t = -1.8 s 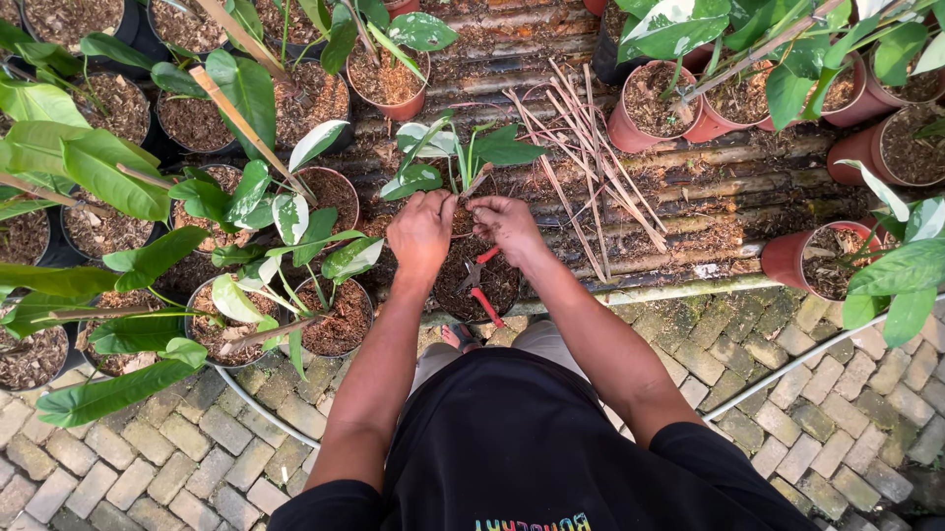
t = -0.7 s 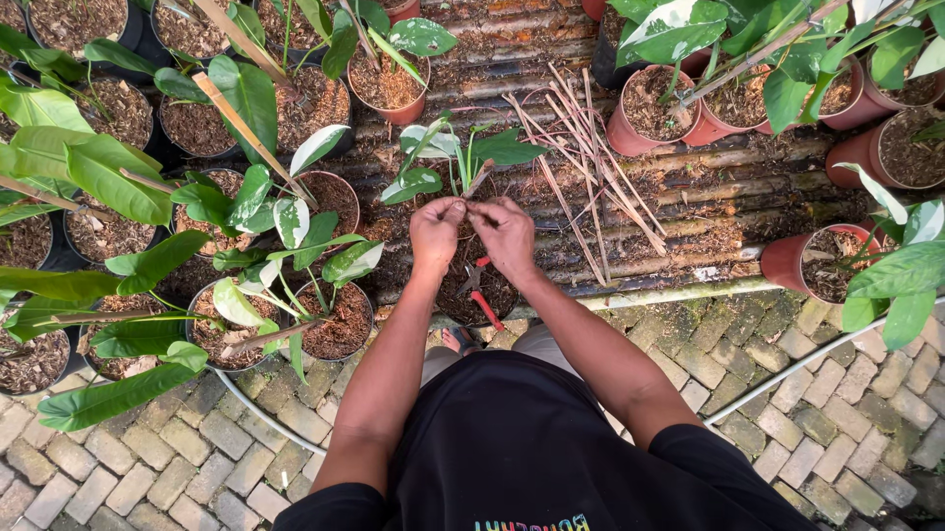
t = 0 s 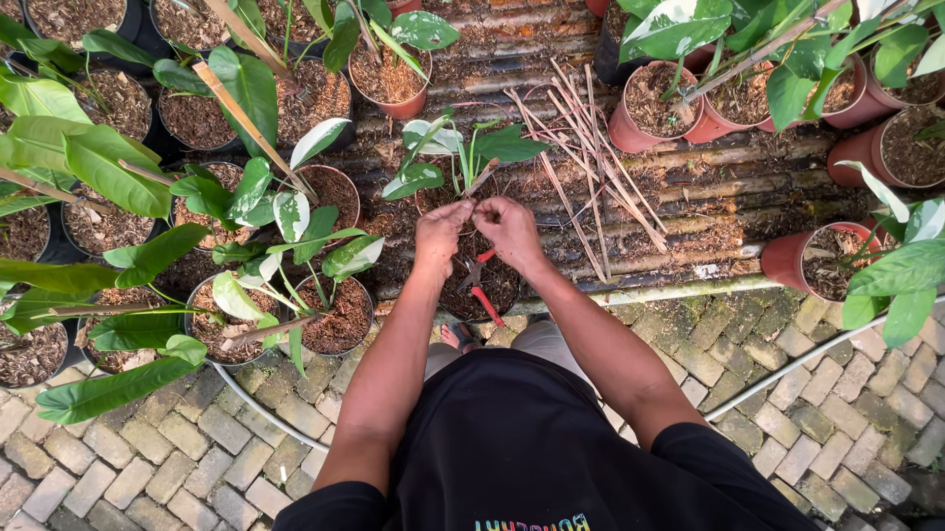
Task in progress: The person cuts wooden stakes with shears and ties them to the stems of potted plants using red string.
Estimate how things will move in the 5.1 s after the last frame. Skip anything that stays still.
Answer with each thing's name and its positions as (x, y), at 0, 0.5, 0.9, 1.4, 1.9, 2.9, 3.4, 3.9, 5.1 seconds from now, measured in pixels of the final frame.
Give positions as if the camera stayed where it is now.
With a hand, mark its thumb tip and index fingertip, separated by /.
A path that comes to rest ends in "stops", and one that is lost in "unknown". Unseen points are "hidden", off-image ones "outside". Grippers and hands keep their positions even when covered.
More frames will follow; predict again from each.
red-handled shears: (478, 280) (484, 272) (529, 250) (463, 260) (498, 247) (482, 232) (499, 252) (584, 200) (581, 227)
staked variegated plant in red pot: (455, 196) (455, 196) (455, 196) (455, 196) (455, 196) (455, 196) (455, 196) (455, 196) (404, 165)
red string: (471, 217) (474, 233) (471, 239) (471, 238) (472, 237) (458, 220) hidden hidden (482, 128)
left hand: (467, 208)/(470, 205) (461, 208)/(463, 208) (456, 208)/(462, 209) (460, 206)/(466, 204) (455, 208)/(453, 204) (453, 224)/(452, 219) (440, 224)/(444, 224) (421, 221)/(415, 218) (396, 206)/(388, 197)
right hand: (478, 219)/(479, 214) (486, 308)/(498, 299) (543, 258)/(562, 257) (457, 284)/(450, 242) (504, 266)/(510, 259) (492, 252)/(499, 244) (486, 268)/(489, 257) (563, 217)/(603, 207) (443, 180)/(445, 163)

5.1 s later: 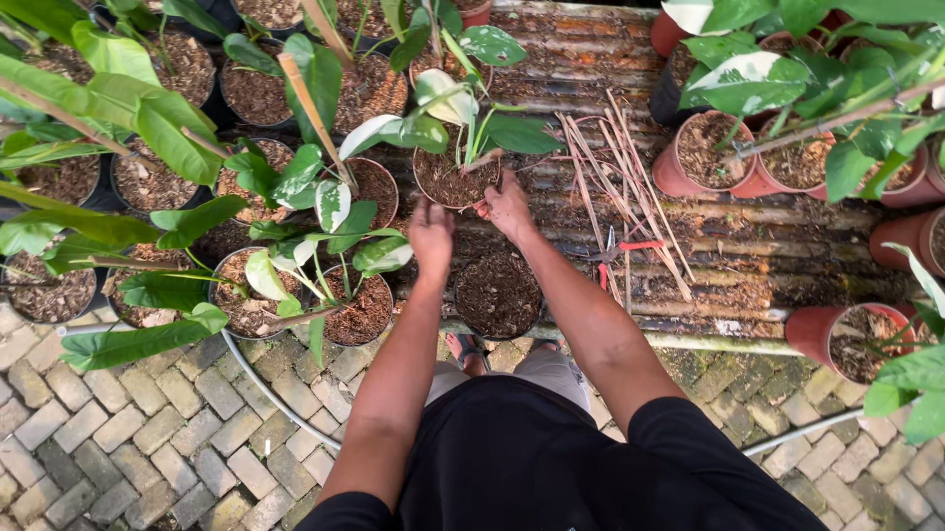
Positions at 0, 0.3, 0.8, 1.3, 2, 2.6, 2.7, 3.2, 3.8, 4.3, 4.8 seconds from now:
black pot of soil: (496, 294) (496, 294) (496, 294) (496, 294) (523, 289) (759, 271) (780, 265) (784, 256) stops
staked variegated plant in red pot: (456, 170) (440, 163) (439, 161) (458, 163) stops
small variegated plant in red pot: (856, 341) (856, 341) (856, 341) (856, 341) (856, 341) (856, 341) (856, 341) (856, 341) (757, 335) (558, 280) (547, 273)
left hand: (438, 207)/(431, 196) (459, 253)/(453, 240) (453, 253)/(450, 242) (452, 264)/(446, 249) (486, 302)/(485, 272) (719, 317)/(717, 291) (752, 324)/(756, 305) (756, 342)/(755, 342) (773, 333)/(762, 315) (542, 302)/(540, 287) (498, 286)/(514, 271)
right hand: (488, 188)/(492, 172) (471, 180)/(475, 166) (468, 181)/(477, 163) (473, 184)/(487, 174) (560, 315)/(570, 289) (772, 318)/(770, 305) (783, 308)/(791, 292) (820, 377)/(809, 371) (804, 376)/(783, 369) (600, 273)/(598, 270) (588, 297)/(591, 277)

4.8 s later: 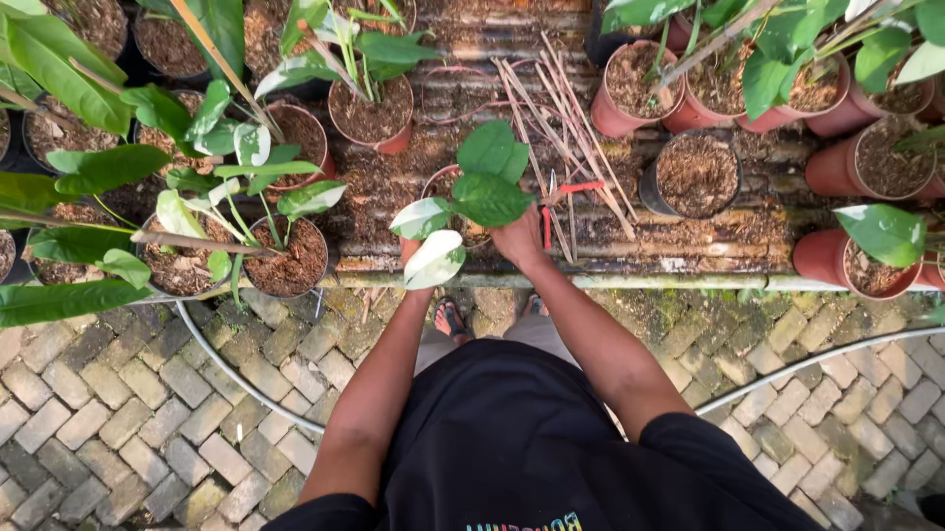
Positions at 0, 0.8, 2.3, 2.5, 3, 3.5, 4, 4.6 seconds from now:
black pot of soil: (694, 176) (694, 176) (694, 176) (694, 176) (694, 176) (694, 176) (686, 175) (688, 195)
small variegated plant in red pot: (461, 208) (462, 207) (460, 202) (456, 201) (460, 197) (475, 179) (510, 175) (510, 175)
left hand: (408, 219)/(425, 205) (460, 208)/(453, 198) (462, 214)/(456, 179) (464, 217)/(452, 175) (441, 205)/(423, 183) (435, 179)/(443, 175) (498, 239)/(500, 241) (664, 217)/(644, 184)
right hand: (485, 218)/(486, 197) (474, 226)/(481, 199) (477, 210)/(475, 185) (477, 237)/(487, 205) (480, 215)/(497, 194) (509, 190)/(515, 172) (714, 192)/(733, 186) (688, 192)/(713, 170)

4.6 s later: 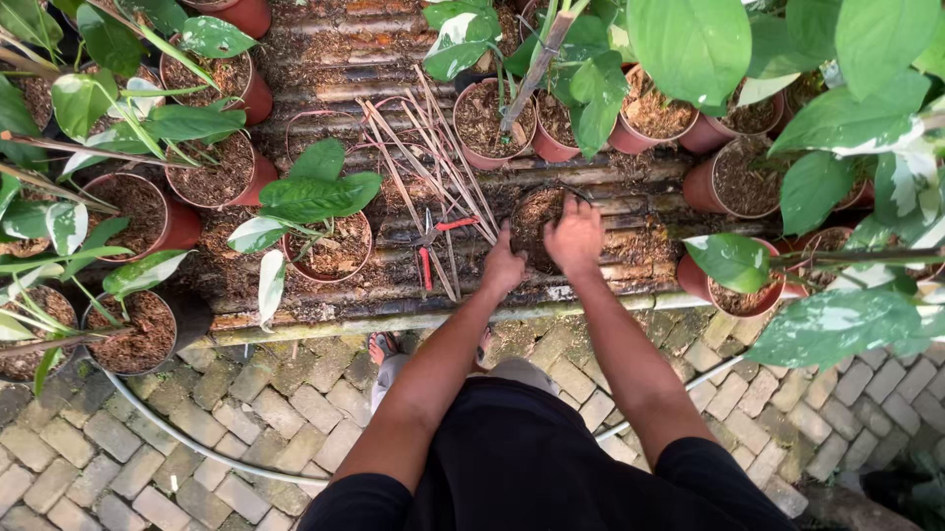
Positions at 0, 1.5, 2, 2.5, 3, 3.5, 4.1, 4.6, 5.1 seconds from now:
left hand: (524, 256)/(504, 222) (526, 246)/(507, 221) (527, 252)/(510, 226) (528, 256)/(509, 229) (471, 247)/(473, 237) (323, 256)/(318, 243) (328, 251)/(325, 247) (295, 227)/(290, 213) (302, 244)/(281, 209)
right hand: (545, 228)/(570, 202) (542, 244)/(533, 215) (549, 253)/(538, 212) (550, 249)/(533, 226) (549, 198)/(560, 180) (358, 226)/(352, 222) (354, 218)/(369, 204) (348, 199)/(349, 182) (344, 212)/(344, 203)

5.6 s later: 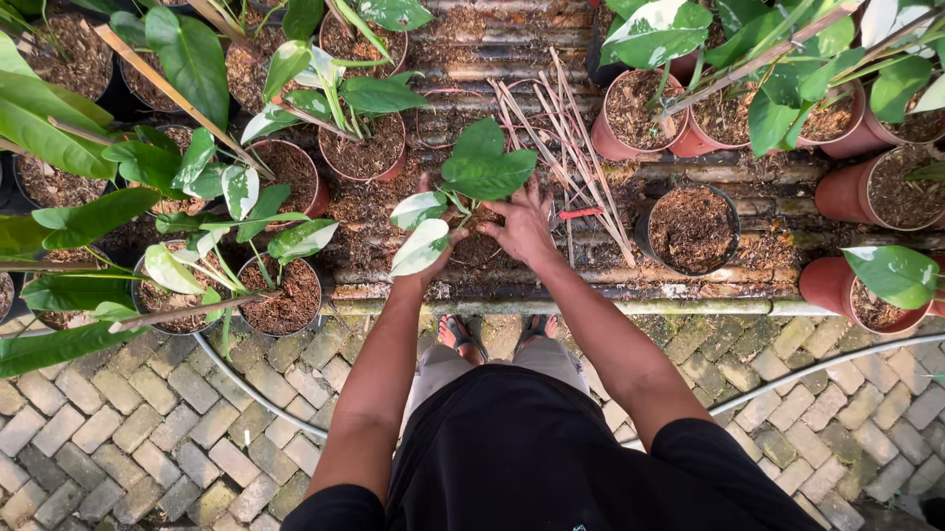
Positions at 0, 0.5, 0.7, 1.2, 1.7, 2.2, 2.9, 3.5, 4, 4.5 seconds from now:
left hand: (469, 231)/(429, 174) (463, 226)/(459, 189) (464, 224)/(468, 192) (457, 217)/(466, 173) (469, 257)/(450, 219) (448, 227)/(437, 205) (436, 228)/(415, 207) (445, 234)/(432, 225) (451, 237)/(446, 228) (450, 236)/(420, 209)
right hand: (485, 229)/(487, 203) (492, 228)/(487, 195) (489, 227)/(486, 205) (504, 193)/(491, 170) (508, 224)/(507, 214) (472, 232)/(475, 222) (510, 227)/(512, 209) (658, 231)/(683, 208) (661, 227)/(680, 217) (597, 187)/(591, 175)

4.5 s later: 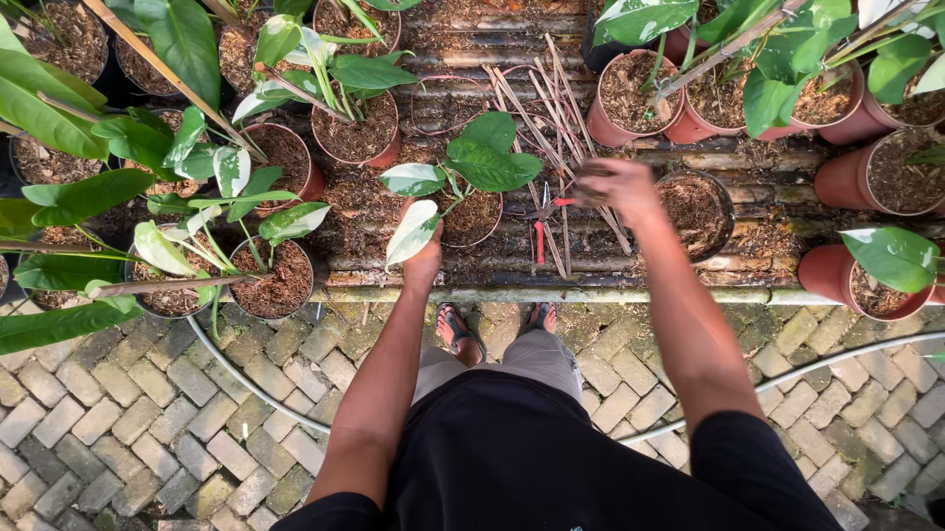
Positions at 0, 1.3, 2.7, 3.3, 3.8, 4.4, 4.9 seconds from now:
wooden stake: hidden hidden (583, 279) (598, 250) (593, 148) (518, 138) (497, 133)
left hand: (442, 225)/(413, 197) (446, 243)/(436, 228) (579, 240)/(587, 245) (607, 182)/(612, 153) (465, 237)/(460, 232) (463, 214)/(458, 192) (464, 210)/(463, 188)
right hand: (590, 179)/(585, 167) (553, 255)/(557, 253) (595, 327)/(582, 327) (601, 336)/(596, 326) (535, 204)/(533, 188) (487, 190)/(490, 176) (485, 188)/(478, 170)

